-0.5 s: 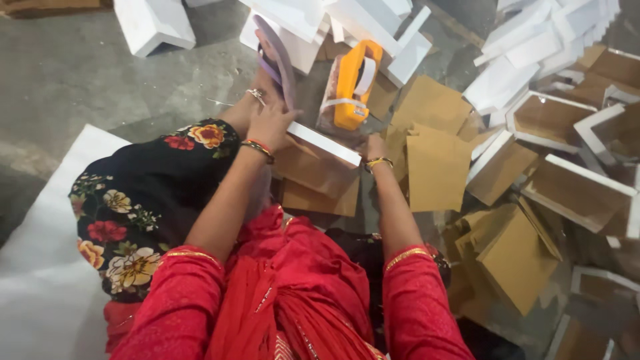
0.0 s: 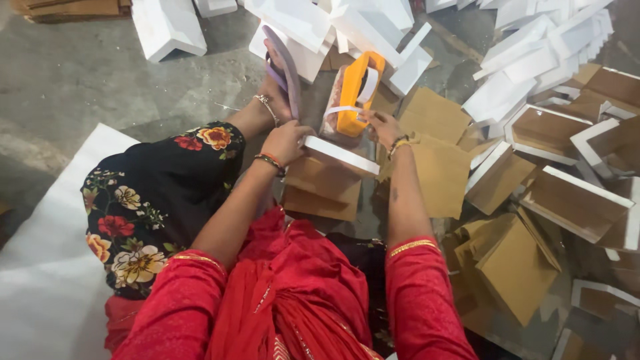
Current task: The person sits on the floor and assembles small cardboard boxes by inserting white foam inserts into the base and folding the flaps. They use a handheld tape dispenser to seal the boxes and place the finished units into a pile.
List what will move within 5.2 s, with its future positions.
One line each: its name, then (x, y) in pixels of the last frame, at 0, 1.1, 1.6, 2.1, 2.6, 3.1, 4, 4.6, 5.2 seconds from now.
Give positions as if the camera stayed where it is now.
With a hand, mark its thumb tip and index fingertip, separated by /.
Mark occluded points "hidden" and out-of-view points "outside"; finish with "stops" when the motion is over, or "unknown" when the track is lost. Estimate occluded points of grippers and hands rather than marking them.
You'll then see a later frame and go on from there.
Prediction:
white foam corner with cardboard lining: (335, 168) (365, 187) (362, 189) (360, 183) (356, 182) hidden hidden hidden hidden
white foam corner insert: (368, 30) (368, 30) (368, 30) (368, 30) (368, 30) (398, 64) (364, 189) (358, 172) (353, 170)
brown cardboard sheet: (437, 178) (437, 178) (437, 178) (437, 178) (437, 178) (458, 185) (495, 160) (344, 195) (331, 192)
left hand: (310, 152)/(314, 135) (328, 177)/(340, 157) (330, 176)/(336, 155) (339, 178)/(344, 155) (324, 159)/(325, 145) (374, 64)/(364, 51) (352, 171)/(385, 165) (335, 162)/(335, 159) (326, 172)/(339, 160)
right hand: (371, 112)/(364, 116) (354, 167)/(359, 177) (349, 158)/(348, 158) (349, 145)/(357, 150) (398, 192)/(403, 182) (409, 197)/(438, 178) (474, 182)/(482, 172) (330, 211)/(322, 188) (344, 192)/(354, 191)

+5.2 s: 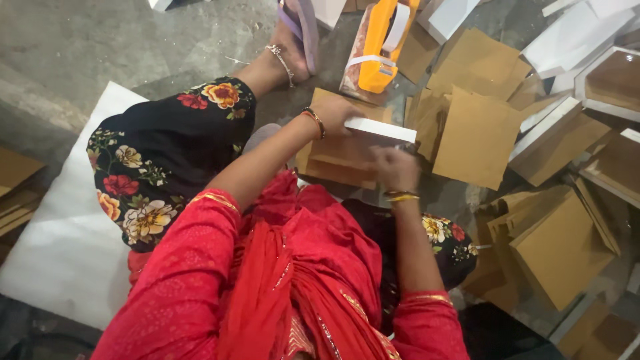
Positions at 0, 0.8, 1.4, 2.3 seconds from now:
white foam corner insert: (378, 130) (377, 138) (337, 144) (335, 148)
brown cardboard sheet: (350, 154) (353, 162) (329, 169) (338, 168)
left hand: (350, 134)/(364, 121) (360, 145)/(360, 126) (323, 112)/(328, 97) (352, 138)/(341, 129)
right hand: (370, 155)/(380, 154) (371, 150)/(411, 118) (368, 147)/(362, 140) (367, 147)/(361, 120)

